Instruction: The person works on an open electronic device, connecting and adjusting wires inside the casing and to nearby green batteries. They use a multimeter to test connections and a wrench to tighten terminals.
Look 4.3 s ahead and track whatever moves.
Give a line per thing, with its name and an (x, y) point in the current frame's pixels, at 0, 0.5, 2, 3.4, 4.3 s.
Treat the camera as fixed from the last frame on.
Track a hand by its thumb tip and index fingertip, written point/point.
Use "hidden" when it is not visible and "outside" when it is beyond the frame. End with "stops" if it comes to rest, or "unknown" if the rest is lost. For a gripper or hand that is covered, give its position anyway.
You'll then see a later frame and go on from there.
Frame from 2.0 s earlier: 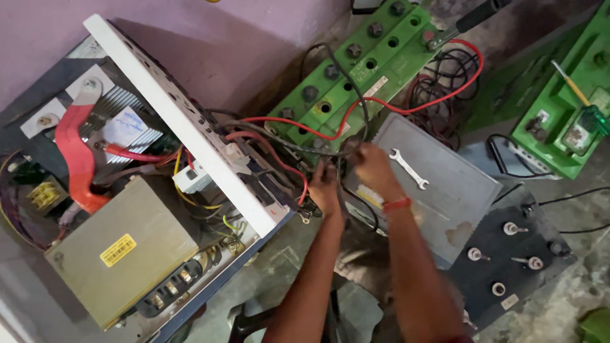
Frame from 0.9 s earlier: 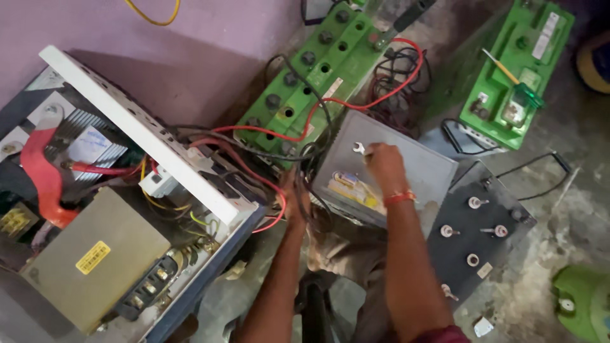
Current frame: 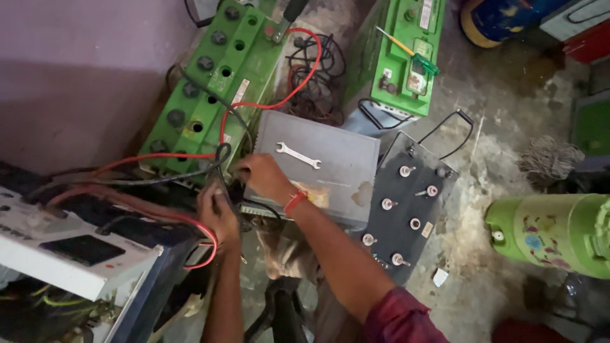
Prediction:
thick black inverter cable: (186, 175) (185, 181) (192, 186) stops
left hand: (220, 190)/(218, 182) (218, 186)/(217, 181) (209, 185)/(207, 185) (200, 187)/(204, 183) (207, 189)/(203, 181)
right hand: (240, 175)/(236, 171) (226, 179)/(228, 173) (212, 181)/(212, 179) stops

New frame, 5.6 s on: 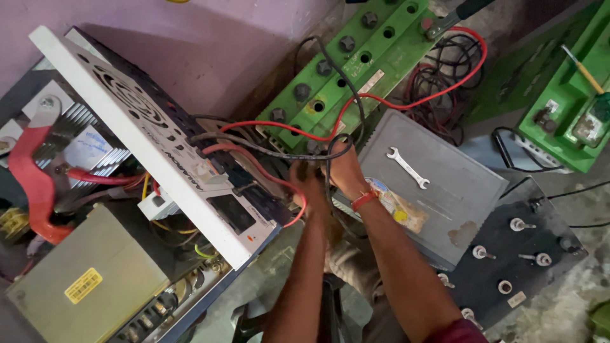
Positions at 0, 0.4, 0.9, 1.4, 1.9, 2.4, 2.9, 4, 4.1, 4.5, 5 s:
silver open-ended wrench: (408, 168) (408, 168) (408, 168) (408, 168) (408, 168) (408, 168) (408, 168) (408, 168) (408, 168) (395, 167) (316, 171)
left hand: (310, 163)/(303, 158) (315, 180)/(307, 162) (315, 179)/(301, 161) (316, 184)/(310, 164) (318, 181)/(311, 162) (314, 183)/(309, 164) (312, 165)/(309, 157) (318, 168)/(311, 156) (314, 167)/(305, 154) (312, 165)/(304, 155) (309, 167)/(296, 161)
right hand: (325, 163)/(325, 161) (324, 162)/(323, 154) (326, 159)/(326, 158) (325, 155)/(324, 157) (324, 154)/(325, 155) (327, 154)/(326, 153) (328, 149)/(327, 146) (340, 151)/(342, 149) (369, 158)/(371, 154) (406, 173)/(415, 164) (345, 166)/(348, 165)

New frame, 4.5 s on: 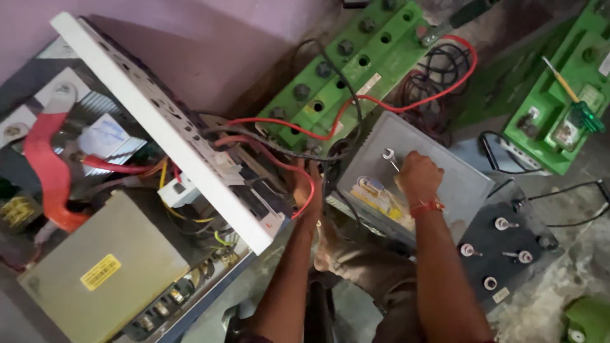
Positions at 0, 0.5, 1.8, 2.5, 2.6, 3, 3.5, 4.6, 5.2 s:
silver open-ended wrench: (396, 166) (325, 164) hidden (292, 155) (291, 162) (301, 172) hidden (298, 169) (292, 175)
thick black inverter cable: (297, 155) (305, 157) (315, 149) (306, 138) (303, 141) (305, 143) (298, 136) (301, 141) (305, 146)
right hand: (402, 175)/(410, 166) (346, 165)/(348, 164) (331, 163)/(335, 163) (324, 146)/(321, 144) (322, 152)/(320, 150) (337, 171)/(331, 160) (307, 141)/(311, 138) (330, 167)/(329, 160) (324, 157)/(328, 156)

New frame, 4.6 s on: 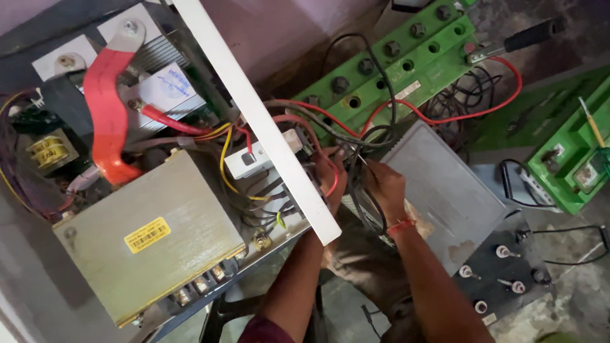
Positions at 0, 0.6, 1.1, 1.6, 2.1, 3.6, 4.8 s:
thick black inverter cable: (343, 137) (345, 143) (345, 138) (336, 133) (341, 158) (350, 150) (347, 141)
left hand: (342, 155)/(334, 155) (339, 155)/(334, 151) (337, 168)/(331, 158) (336, 164)/(330, 158) (333, 166)/(326, 157) (336, 160)/(326, 146) (336, 153)/(324, 135)
right hand: (366, 170)/(366, 162) (362, 158)/(365, 158) (365, 170)/(366, 166) (341, 164)/(347, 165) (357, 182)/(360, 186) (372, 167)/(370, 162) (363, 151)/(362, 139)

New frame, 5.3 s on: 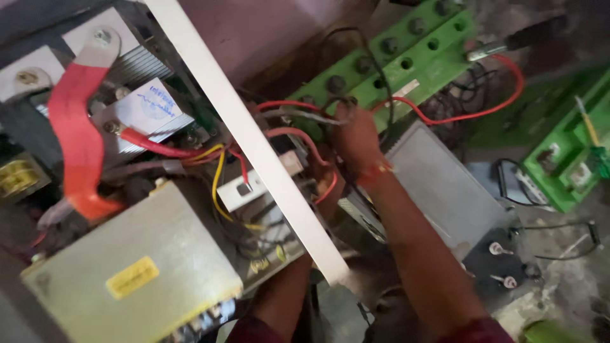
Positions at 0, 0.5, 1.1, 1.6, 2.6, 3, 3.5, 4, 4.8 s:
silver open-ended wrench: hidden (423, 176) (473, 280) (423, 284) (410, 196) stops
black-handled battery clamp: (516, 40) (516, 40) (516, 40) (516, 40) (506, 20) (473, 52) (520, 72) (539, 143) (515, 212)
thick red inverter cable: (332, 171) (332, 171) (332, 171) (332, 171) (328, 166) (350, 189) (368, 200) (412, 153) (442, 111)
thick black inverter cable: (319, 119) (332, 150) stops
left hand: (329, 162)/(316, 142) (335, 219)/(326, 202) outside outside/(248, 330) (370, 245)/(370, 231) (418, 252)/(412, 240) (461, 261)/(452, 253) (547, 180)/(494, 138) (554, 133)/(540, 122)
right hand: (337, 121)/(340, 120) (440, 185)/(439, 183) (478, 337)/(469, 318) (438, 328)/(426, 319) (499, 56)/(512, 24) (487, 68)/(486, 61) (528, 85)/(536, 85) (525, 163)/(523, 169) (495, 226)/(496, 222)

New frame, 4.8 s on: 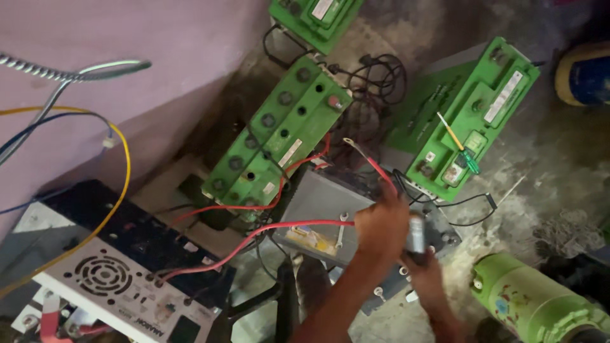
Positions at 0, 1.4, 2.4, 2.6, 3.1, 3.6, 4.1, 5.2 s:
black-handled battery clamp: (417, 241) (438, 201) (353, 221) (351, 220) (355, 223) (357, 227) (381, 224) (373, 131)
thick red inverter cable: (291, 224) (316, 210) (274, 165) (262, 162) (259, 158) (259, 168) (258, 163) (249, 155)
left hand: (404, 202)/(392, 193) (385, 213)/(394, 208) (369, 126)/(361, 132) (351, 121)/(347, 122) (326, 104)/(323, 109) (324, 99)/(318, 109) (327, 104)/(319, 111) (325, 99)/(323, 104)
right hand: (401, 256)/(407, 246) (432, 202)/(429, 201) (346, 241)/(361, 219) (343, 244)/(362, 219) (351, 240)/(367, 221) (356, 246)/(368, 224) (367, 243)/(378, 227) (366, 157)/(385, 142)

